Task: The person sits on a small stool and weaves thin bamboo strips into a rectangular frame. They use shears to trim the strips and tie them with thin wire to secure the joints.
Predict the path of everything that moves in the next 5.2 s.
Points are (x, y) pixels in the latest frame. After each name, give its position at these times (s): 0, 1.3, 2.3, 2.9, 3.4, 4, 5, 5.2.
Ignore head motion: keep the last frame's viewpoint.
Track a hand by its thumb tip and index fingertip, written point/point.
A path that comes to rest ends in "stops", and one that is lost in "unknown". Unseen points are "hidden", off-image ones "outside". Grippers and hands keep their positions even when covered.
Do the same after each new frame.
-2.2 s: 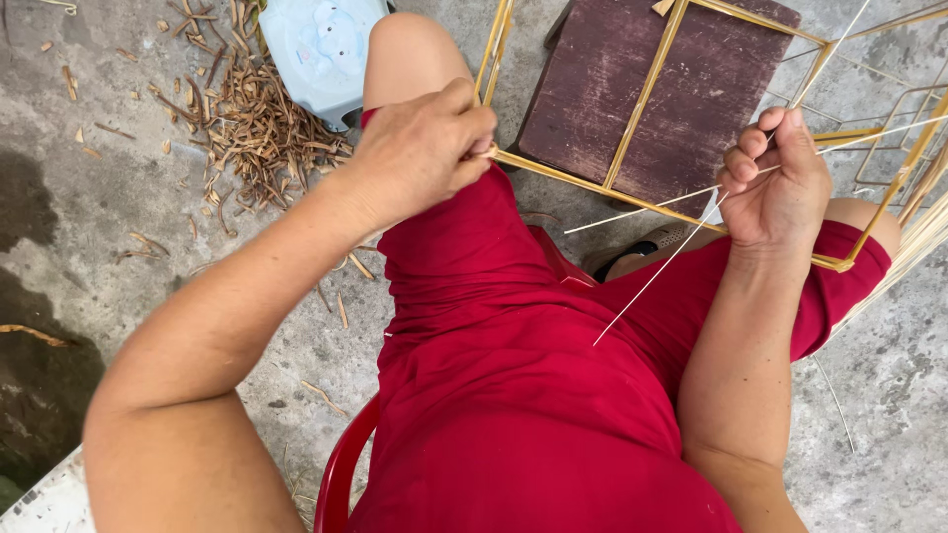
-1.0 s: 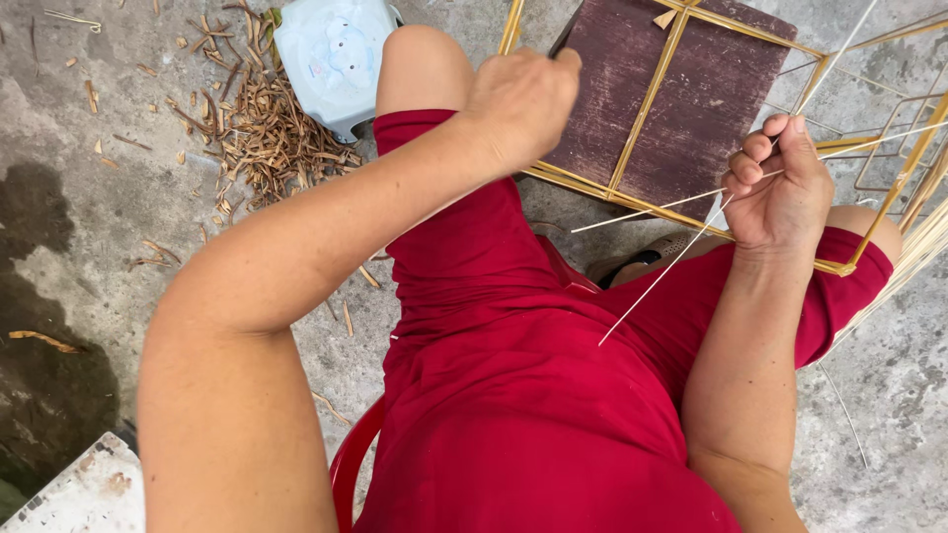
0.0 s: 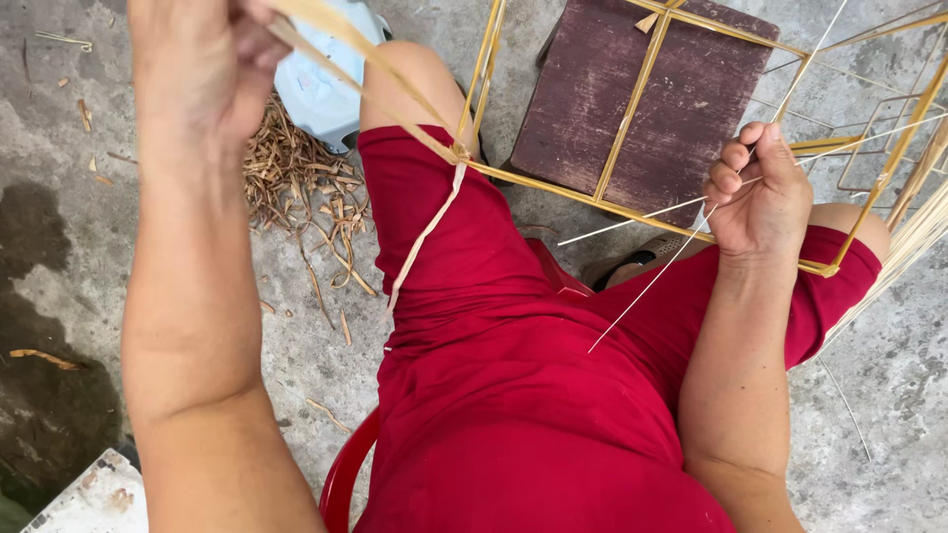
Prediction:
yellow wrapped rectangular basket frame: (674, 92) (673, 95) (664, 67) (650, 93) (642, 112) (691, 92) (674, 123) (666, 120)
flat tan fibre strip: (348, 59) (381, 205) (422, 114) outside (363, 153) outside (431, 32) (437, 31)
pair of thin bamboo sticks: (748, 166) (876, 289) (681, 146) hidden hidden outside (897, 217) (868, 187)
left hand: (277, 3)/(252, 7) (236, 187)/(215, 169) (442, 133)/(436, 119) outside (398, 164)/(418, 141) outside (448, 58)/(470, 57) (450, 61)/(471, 61)
right hand: (783, 127)/(757, 148) outside (711, 212)/(690, 228) outside outside outside/(940, 173) (850, 189)/(847, 186) (824, 194)/(834, 175)

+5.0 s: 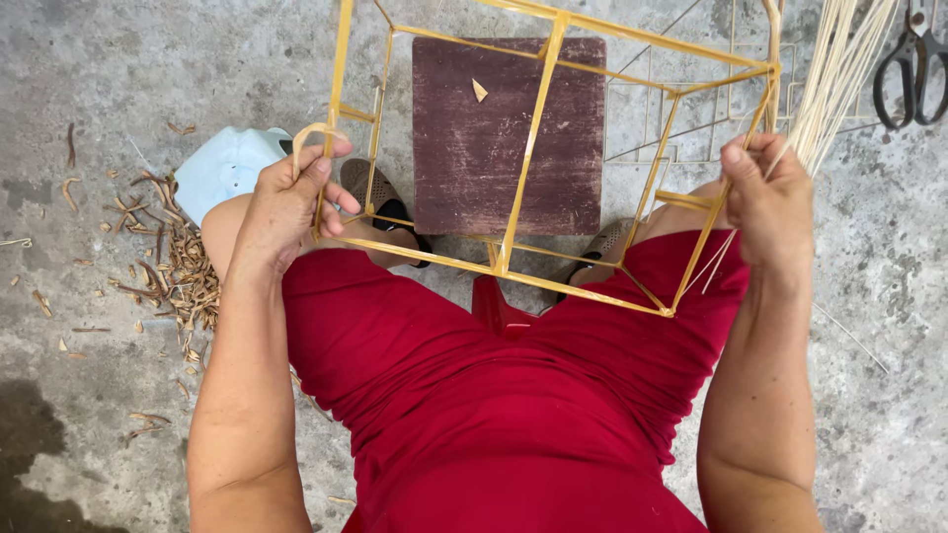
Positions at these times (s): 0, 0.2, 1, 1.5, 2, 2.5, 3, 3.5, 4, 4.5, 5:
yellow wrapped rectangular basket frame: (541, 148) (534, 147) (525, 121) (505, 118) (520, 104) (519, 123) (495, 127) (498, 135) stops
flat tan fibre strip: (308, 136) (314, 133) (221, 113) (273, 321) (318, 316) (317, 324) (357, 319) (376, 319) (374, 266) (365, 254) (439, 273)
pair of thin bamboo sticks: (778, 160) (745, 140) (761, 154) (793, 145) (787, 142) (762, 113) (729, 59) (739, 66) (784, 109) (821, 145) hidden
dark maroon wooden stool: (508, 136) (508, 136) (508, 136) (507, 138) (500, 146) (502, 146) (511, 161) stops
left hand: (323, 158)/(346, 148) (327, 160)/(349, 150) (258, 126)/(273, 112) (414, 148)/(402, 173) (425, 151)/(429, 159) (442, 196)/(453, 193) (483, 229)/(497, 230) (511, 289)/(527, 304) (397, 289)/(428, 296) (377, 278)/(401, 268) (437, 291)/(460, 279)
right hand: (727, 148)/(726, 145) (710, 158)/(713, 137) (725, 160)/(735, 120) (764, 149)/(767, 106) (754, 143)/(763, 97) (728, 115)/(726, 73) (697, 63)/(689, 31) (710, 66)/(695, 49) (947, 35)/(898, 58) (813, 153)/(810, 144) (747, 213)/(738, 207)

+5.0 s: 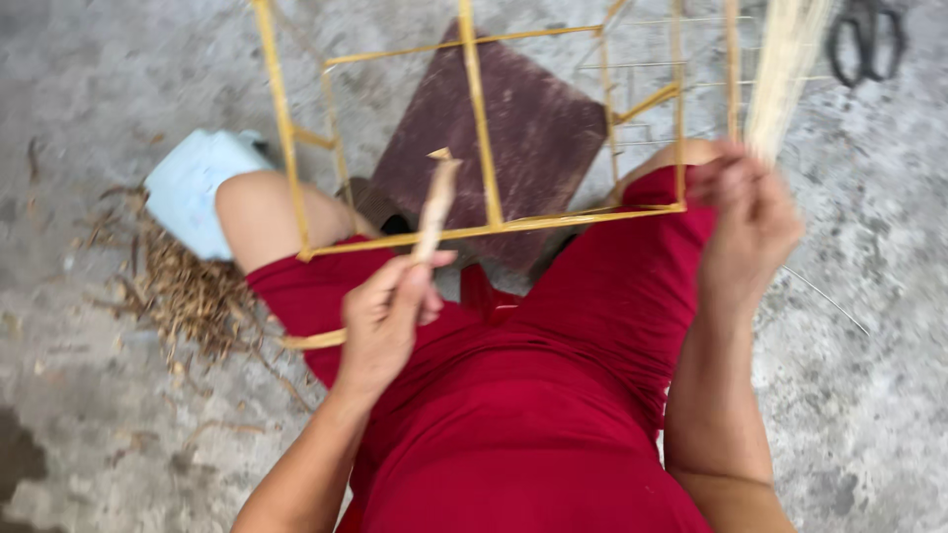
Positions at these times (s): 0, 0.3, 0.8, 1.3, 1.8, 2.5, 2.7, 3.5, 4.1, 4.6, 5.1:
yellow wrapped rectangular basket frame: (477, 104) (477, 104) (477, 104) (479, 121) (478, 120) (473, 123) (472, 123) (471, 125) (486, 122) (487, 110) (480, 108)
flat tan fibre strip: (422, 259) (408, 338) (599, 326) (532, 301) (515, 299) (508, 301) (504, 303) (340, 97) (362, 152) (332, 140) (327, 88)
left hand: (421, 273)/(443, 260) (495, 293)/(516, 284) (366, 304)/(378, 284) (313, 253)/(310, 227) (315, 238)/(318, 234) (322, 261)/(322, 250) (322, 256)/(316, 237) (337, 246)/(323, 229) (340, 248)/(347, 228) (345, 249)/(346, 231) (324, 238)/(336, 242)
right hand: (721, 173)/(712, 168) (543, 242)/(527, 244) (659, 243)/(642, 248) (414, 250)/(420, 264) (366, 248)/(362, 254) (367, 285)/(362, 286) (364, 302)/(360, 297) outside/(398, 33) (367, 271)/(367, 266) (386, 94)/(365, 118) unknown

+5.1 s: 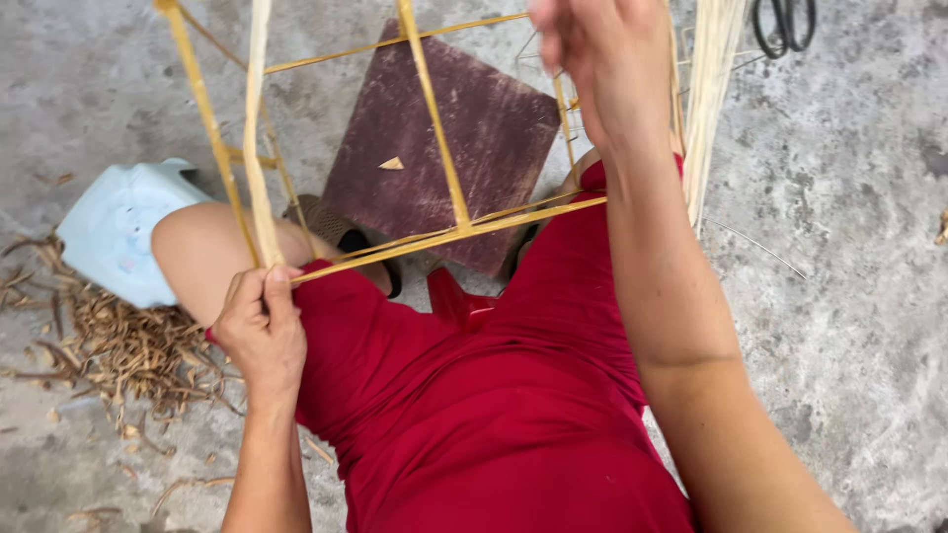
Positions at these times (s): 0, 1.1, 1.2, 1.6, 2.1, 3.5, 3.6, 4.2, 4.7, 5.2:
yellow wrapped rectangular basket frame: (430, 111) (402, 128) (403, 128) (406, 123) (445, 113) (452, 125) stops
flat tan fibre strip: (255, 104) (240, 75) (240, 76) (240, 99) (254, 167) (255, 167) (257, 168) (257, 172) (262, 173) (270, 163)
single thin bamboo stick: hidden (735, 76) (744, 66) (665, 85) (538, 114) (318, 187) (317, 188) (294, 226) (296, 231) (300, 220)
left hand: (277, 269)/(291, 271) (259, 266)/(268, 258) (260, 266)/(268, 258) (263, 275)/(265, 263) (282, 249)/(285, 252) (292, 242)/(293, 240) (292, 243)/(291, 240) (296, 244)/(257, 197) (300, 244)/(261, 192) (297, 244)/(316, 231)

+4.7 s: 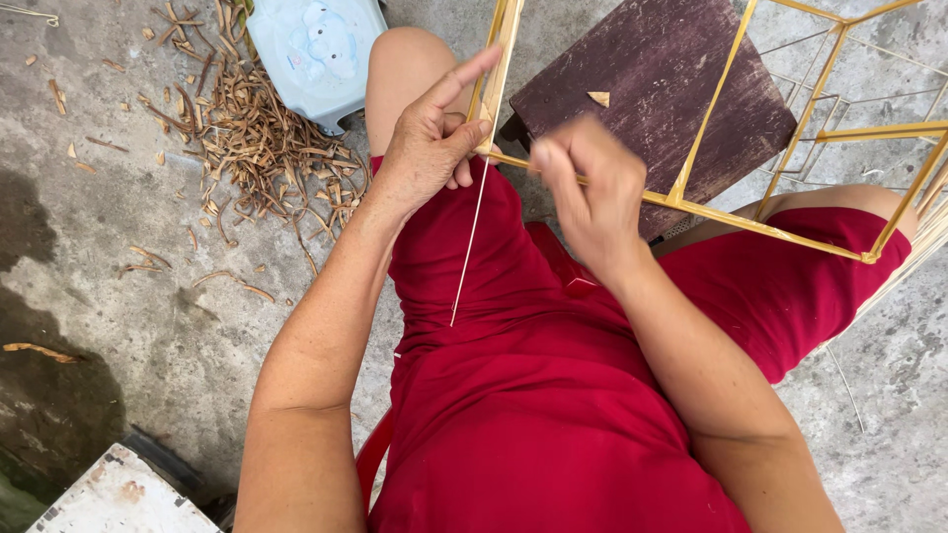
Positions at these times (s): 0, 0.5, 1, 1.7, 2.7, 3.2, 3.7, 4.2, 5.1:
yellow wrapped rectangular basket frame: (718, 89) (718, 84) (715, 82) (724, 68) (715, 88) (706, 56) (680, 58) (660, 57) (684, 19)
flat tan fibre strip: (504, 37) (514, 31) (561, 70) (622, 37) (600, 235) (645, 212) (645, 49) (631, 42) (643, 6)
single thin bamboo stick: (495, 111) (503, 103) (490, 107) (484, 95) (490, 116) (471, 57) (427, 39) outside outside
dark maroon wooden stool: (655, 111) (655, 111) (655, 111) (655, 111) (655, 111) (655, 111) (655, 111) (630, 116) (655, 112)
left hand: (490, 126)/(489, 55) (487, 124)/(509, 122) (488, 165)/(492, 149) (499, 136)/(488, 144) (495, 159)/(501, 149) (490, 164)/(490, 162) (475, 159)/(471, 164) (462, 150)/(457, 157) (475, 125)/(473, 129)
right hand: (529, 153)/(529, 159) (488, 145)/(499, 82) (525, 177)/(522, 183) (880, 20)/(749, 89) (600, 246)/(583, 255) (665, 227)/(606, 204) outside (615, 231)/(627, 232) (667, 166)/(679, 162)

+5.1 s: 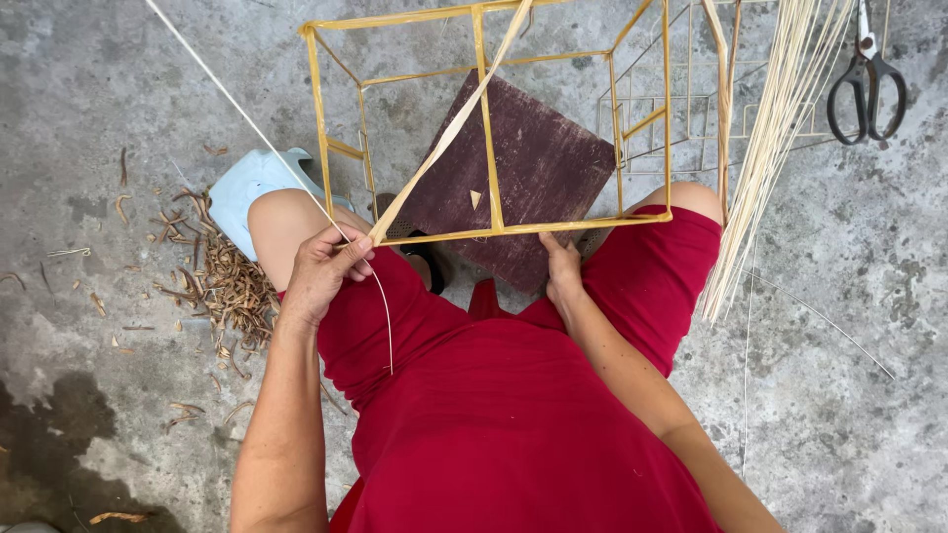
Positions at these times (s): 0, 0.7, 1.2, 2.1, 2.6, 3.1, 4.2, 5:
yellow wrapped rectangular basket frame: (489, 118) (470, 109) (494, 104) (506, 114) (510, 113) (500, 108) (471, 115) (470, 114)
flat tan fibre strip: (456, 121) (425, 109) (453, 118) (453, 134) (383, 115) (388, 114) (379, 81) (378, 88)
single thin bamboo stick: (289, 170) (251, 161) (305, 168) (352, 206) (368, 197) (351, 204) (288, 157) (283, 149)
dark maroon wooden stool: (508, 181) (497, 140) stops
left hand: (366, 242)/(368, 244) (350, 241)/(355, 242) (369, 229)/(373, 232) (363, 214)/(377, 218) (372, 214)/(385, 215) (380, 219)/(382, 226) (354, 226)/(354, 226) (353, 226)/(354, 227)
right hand: (537, 215)/(557, 205) (536, 172)/(532, 169) (598, 250)/(593, 231) (453, 224)/(450, 201) (369, 134)/(368, 138) (407, 25)/(396, 34) (795, 158)/(795, 162) (811, 155)/(811, 153)

